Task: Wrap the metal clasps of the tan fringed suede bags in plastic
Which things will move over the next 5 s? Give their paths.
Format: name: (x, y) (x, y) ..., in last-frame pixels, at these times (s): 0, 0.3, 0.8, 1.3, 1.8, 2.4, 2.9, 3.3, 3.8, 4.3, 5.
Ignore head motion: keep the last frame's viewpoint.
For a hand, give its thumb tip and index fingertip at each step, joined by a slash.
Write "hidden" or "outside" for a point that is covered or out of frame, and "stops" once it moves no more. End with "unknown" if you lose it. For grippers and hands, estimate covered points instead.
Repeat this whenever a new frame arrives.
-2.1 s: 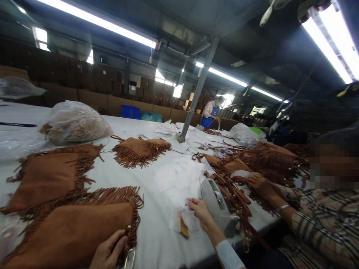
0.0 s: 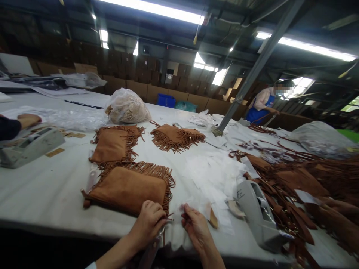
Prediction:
translucent wrapping strip: (184, 208) (182, 209) (184, 208) (185, 211) (182, 213) (174, 210) (175, 198) (168, 203) (169, 200) (170, 203) (170, 204)
left hand: (166, 219)/(165, 219) (160, 211)/(162, 217) (168, 223)/(165, 221) (166, 224)/(170, 223) (168, 217)/(171, 217) (163, 216)/(166, 202) (161, 217)/(166, 208) (157, 216)/(164, 215) (159, 207)/(164, 202) (160, 207)/(164, 211) (163, 203)/(164, 210)
right hand: (185, 203)/(185, 208) (183, 204)/(182, 208) (186, 204)/(185, 207) (187, 207)/(185, 210) (183, 208)/(180, 212) (173, 210)/(169, 217) (172, 202)/(170, 206) (165, 210)/(164, 214) (162, 217)/(161, 212) (168, 201)/(166, 206) (169, 209)/(167, 202)

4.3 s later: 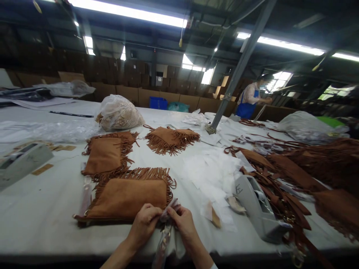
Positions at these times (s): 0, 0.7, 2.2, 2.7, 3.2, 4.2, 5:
tan fringed suede bag: (129, 199) (129, 198) (130, 199) (128, 199) (133, 196) (127, 201) (137, 201)
translucent wrapping strip: (170, 208) (170, 209) (173, 210) (174, 213) (173, 213) (178, 217) (172, 217)
left hand: (160, 214)/(165, 217) (163, 210)/(165, 216) (168, 215)/(169, 216) (168, 219)/(172, 226) (166, 226)/(171, 224) (171, 222)/(172, 225) (171, 225)/(171, 227)
right hand: (168, 207)/(166, 212) (170, 215)/(167, 207) (173, 210)/(171, 212) (175, 208)/(172, 210) (173, 206)/(172, 212) (176, 212)/(174, 218) (305, 226)/(296, 230)

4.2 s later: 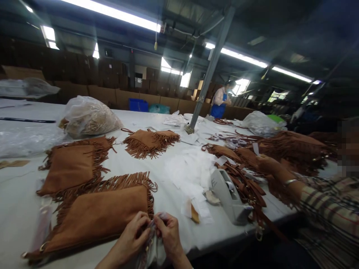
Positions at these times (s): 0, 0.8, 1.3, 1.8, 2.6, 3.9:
tan fringed suede bag: (98, 215) (111, 213) (111, 213) (111, 214) (99, 214) (100, 213)
translucent wrapping strip: (157, 220) (152, 222) (152, 222) (152, 222) (151, 216) (152, 216)
right hand: (155, 216)/(154, 222) (259, 204)/(254, 209) (244, 201)/(243, 207) (252, 220)/(249, 224) (149, 229)/(148, 234) (151, 219)/(153, 228)

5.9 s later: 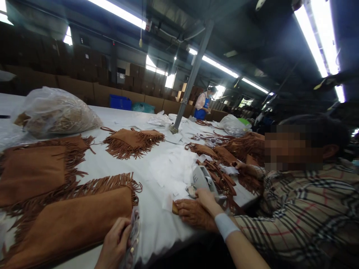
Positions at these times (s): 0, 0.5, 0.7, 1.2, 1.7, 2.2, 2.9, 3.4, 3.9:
tan fringed suede bag: (76, 223) (76, 222) (76, 222) (76, 223) (73, 224) (80, 220) stops
translucent wrapping strip: (135, 216) (135, 216) (135, 216) (136, 215) (133, 213) (138, 214) (140, 211) (143, 212) (139, 213)
left hand: (132, 225)/(134, 230) (132, 226)/(132, 231) (132, 226)/(132, 230) (132, 226)/(133, 230) (130, 219)/(133, 226) (131, 222)/(132, 230) (135, 219)/(131, 229) (133, 220)/(137, 211) (135, 221)/(137, 226)

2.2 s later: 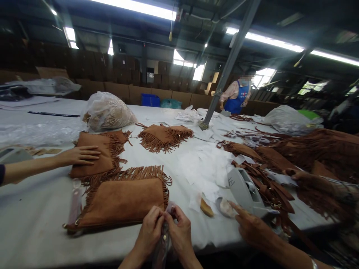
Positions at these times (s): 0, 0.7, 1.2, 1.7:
left hand: (163, 215)/(164, 222) (167, 213)/(163, 221) (165, 214)/(169, 206) (167, 215)/(169, 220)
right hand: (166, 212)/(166, 210) (169, 207)/(170, 194) (174, 205)/(175, 200) (172, 202)/(173, 197)

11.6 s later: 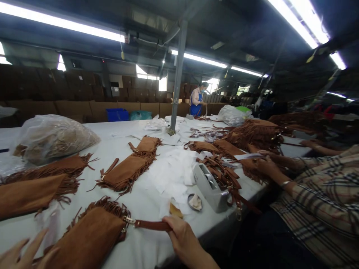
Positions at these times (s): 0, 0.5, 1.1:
tan fringed suede bag: (87, 239) (106, 213) (84, 231)
right hand: (170, 230)/(161, 226) (192, 212)/(189, 202) (198, 203)/(197, 203)

